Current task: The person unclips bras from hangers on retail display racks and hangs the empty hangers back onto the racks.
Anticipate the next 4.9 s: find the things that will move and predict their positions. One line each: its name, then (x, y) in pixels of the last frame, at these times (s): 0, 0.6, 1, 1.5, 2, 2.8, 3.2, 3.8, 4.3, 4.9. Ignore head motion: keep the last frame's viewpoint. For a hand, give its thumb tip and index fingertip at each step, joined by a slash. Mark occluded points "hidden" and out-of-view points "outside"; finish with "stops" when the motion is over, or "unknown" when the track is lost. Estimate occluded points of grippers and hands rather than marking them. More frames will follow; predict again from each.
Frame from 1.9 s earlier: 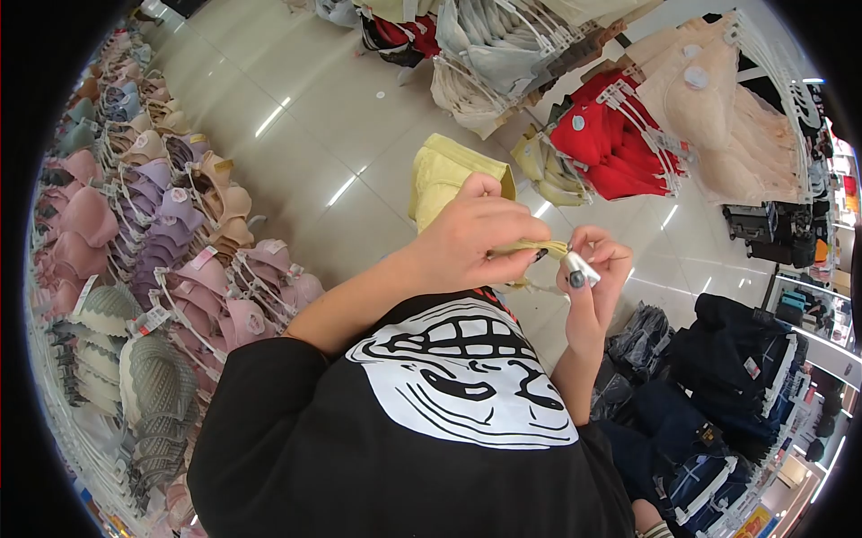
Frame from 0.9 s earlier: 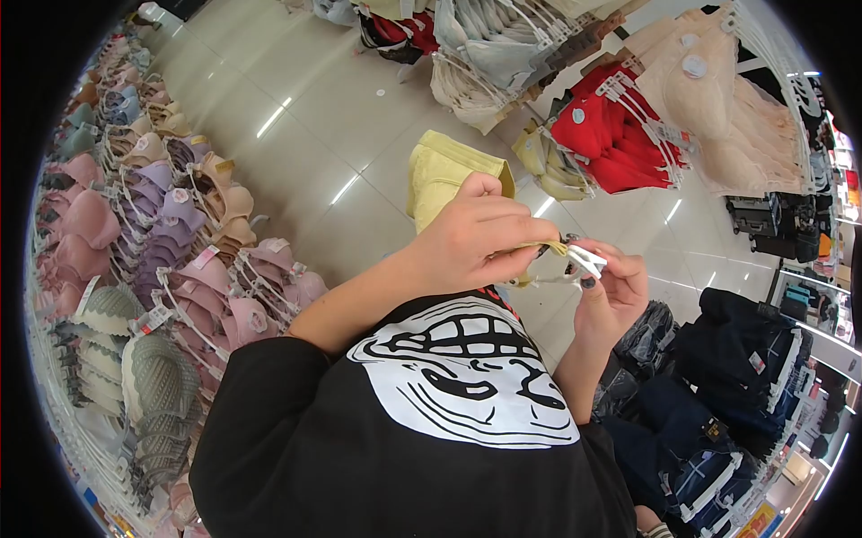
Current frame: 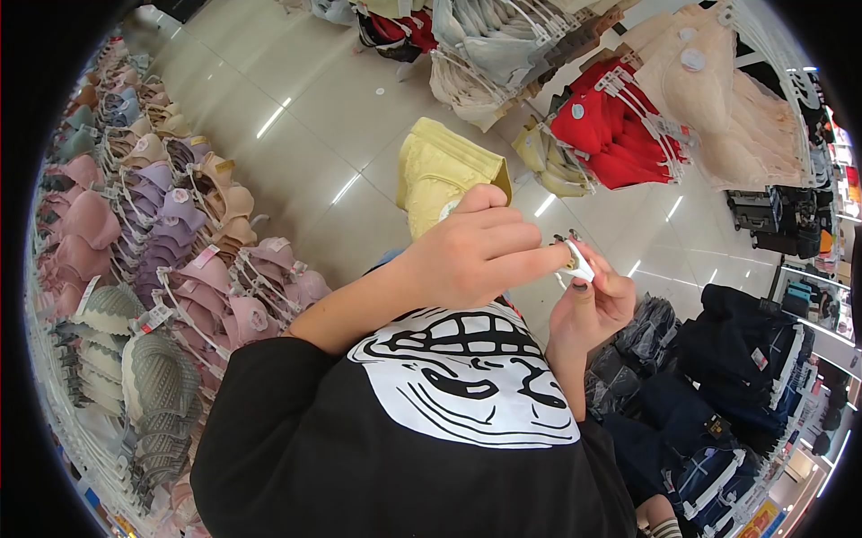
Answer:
pale yellow bra: (447, 175) (449, 178) (456, 181) (460, 177) (457, 170) (464, 173) (470, 179) (477, 190) (481, 192) (520, 244)
white plastic clip hanger: (572, 266) (568, 278) (569, 282) (571, 278) (567, 271) (563, 279) (566, 278) (568, 287) (574, 281) (567, 214)
left hand: (531, 268)/(557, 252) (530, 260)/(548, 248) (534, 268)/(548, 260) (535, 266)/(548, 260) (531, 261)/(544, 251) (507, 273)/(503, 278) (522, 286)/(541, 285) (526, 293)/(543, 295) (537, 292)/(553, 281) (513, 210)/(513, 192)
right hand: (579, 283)/(595, 273) (577, 296)/(588, 284) (575, 296)/(586, 286) (576, 294)/(588, 282) (570, 289)/(591, 270) (578, 291)/(584, 270) (581, 291)/(586, 275) (577, 302)/(589, 278) (574, 294)/(593, 271) (616, 248)/(640, 229)

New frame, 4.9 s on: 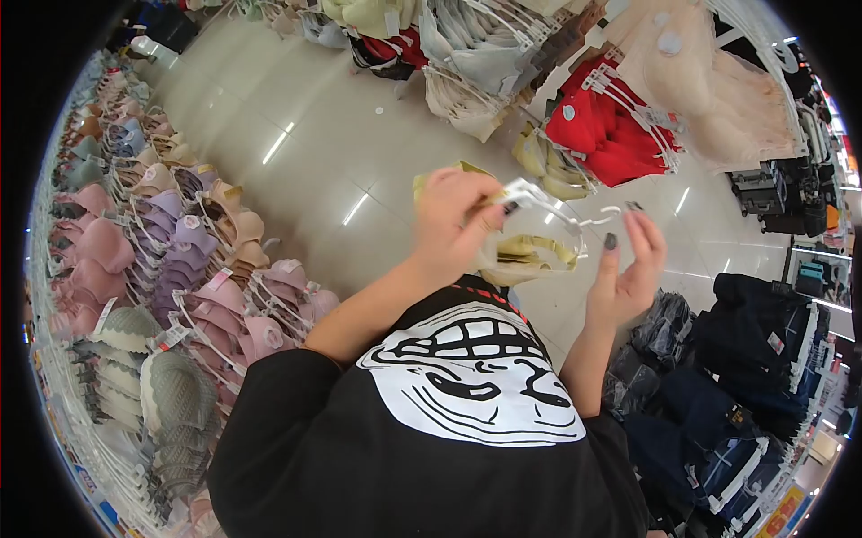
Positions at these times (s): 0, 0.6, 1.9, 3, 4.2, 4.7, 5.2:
pale yellow bra: (509, 242) (477, 224) (532, 229) (521, 234) (503, 243) (512, 242) (514, 239)
white plastic clip hanger: (552, 208) (503, 151) (506, 194) (483, 205) (466, 197) (478, 199) (475, 205)
left hand: (500, 210)/(499, 194) (365, 128)/(383, 125) (515, 203)/(516, 183) (496, 211)/(493, 194) (486, 212)/(483, 192) stops
right hand: (606, 238)/(628, 216) (578, 247)/(595, 203) (520, 222)/(531, 210) (524, 233)/(531, 222) (498, 243)/(509, 230) (517, 237)/(528, 228) (504, 241)/(521, 221)

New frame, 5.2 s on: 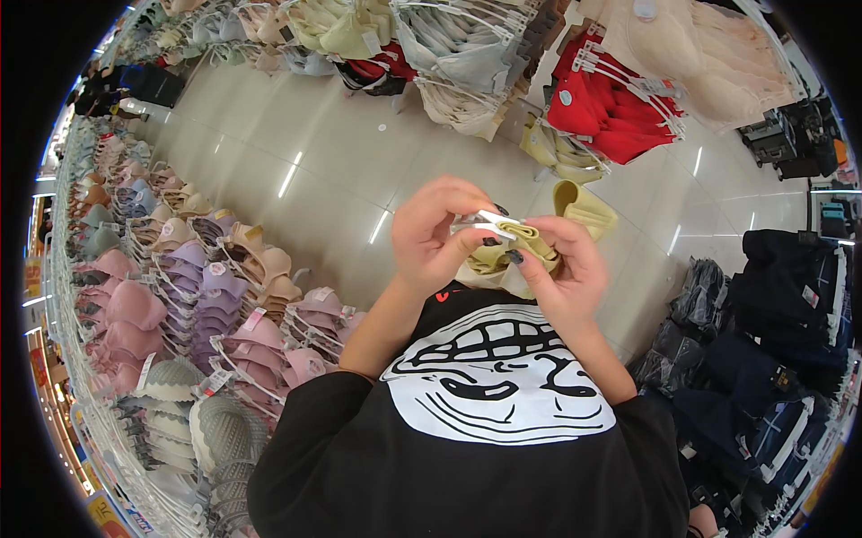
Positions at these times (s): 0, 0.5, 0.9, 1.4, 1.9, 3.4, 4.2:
pale yellow bra: (525, 247) (521, 258) (524, 267) (526, 272) (524, 263) (527, 224) (534, 225)
white plastic clip hanger: (480, 223) (441, 211) (449, 253) (463, 264) (448, 246) (477, 229) (483, 238)
left hand: (494, 233)/(490, 212) (478, 230)/(456, 192) (500, 283)/(498, 237) (504, 287)/(515, 257) (503, 258)/(493, 227) (507, 224)/(502, 214) (513, 231)/(511, 221)
right hand: (516, 252)/(529, 229) (534, 251)/(537, 241) (533, 272)/(535, 259) (533, 277)/(531, 262) (549, 245)/(555, 236) (537, 224)/(540, 209) (550, 236)/(554, 218)

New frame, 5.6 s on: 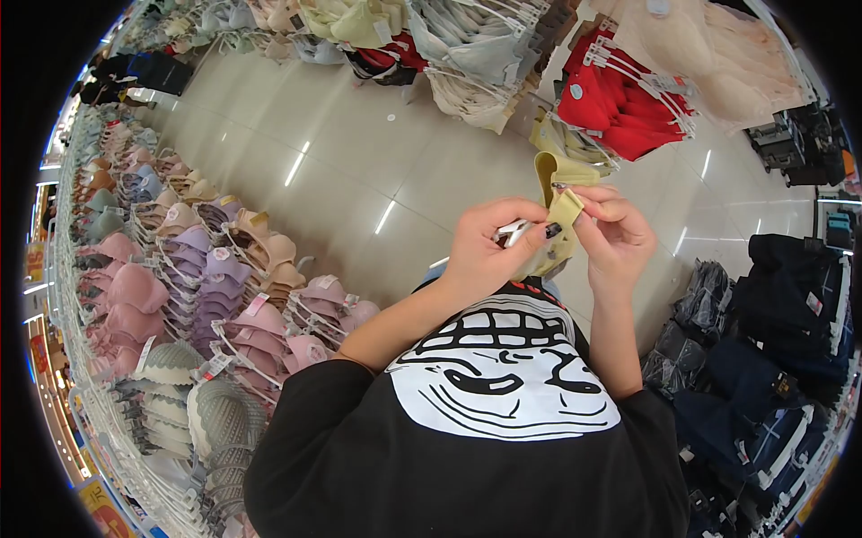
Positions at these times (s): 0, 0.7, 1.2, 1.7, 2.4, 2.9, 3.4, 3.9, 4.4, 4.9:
pale yellow bra: (559, 218) (555, 227) (550, 223) (540, 214) (540, 201) (522, 227) (526, 219) (533, 227) (531, 238) (534, 248)
white plastic clip hanger: (510, 233) (503, 229) (493, 223) (491, 222) (483, 218) (474, 207) (470, 208) (481, 219) stops
left hand: (547, 234)/(549, 220) (541, 225)/(543, 216) (528, 215)/(530, 206) (526, 212)/(528, 206) (526, 214)/(527, 193) (507, 199)/(504, 192) (505, 198)/(499, 194) (518, 208)/(511, 205) (511, 212)/(503, 210) (520, 243)/(484, 212)
right hand: (573, 216)/(581, 208) (563, 218)/(566, 200) (557, 223)/(557, 207) (544, 210)/(551, 199) (556, 208)/(553, 195) (528, 221)/(529, 194) (506, 219)/(529, 193) (522, 221)/(542, 200) (524, 230)/(528, 212) (545, 234)/(544, 230)

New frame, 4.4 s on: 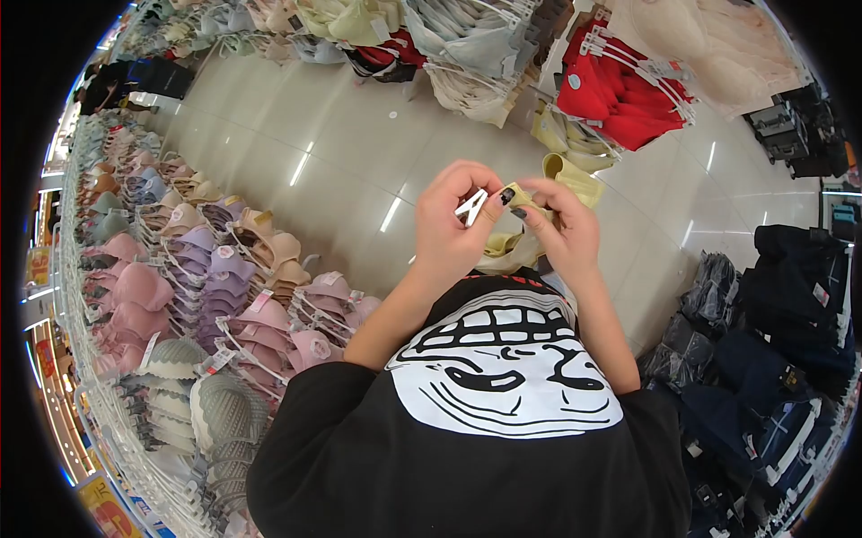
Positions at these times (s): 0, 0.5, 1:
white plastic clip hanger: (470, 207) (465, 202) (485, 219)
left hand: (503, 195)/(495, 193) (511, 224)/(475, 195) (485, 190)/(490, 202)
right hand: (519, 215)/(523, 196) (540, 217)/(539, 213) (519, 234)/(522, 224)

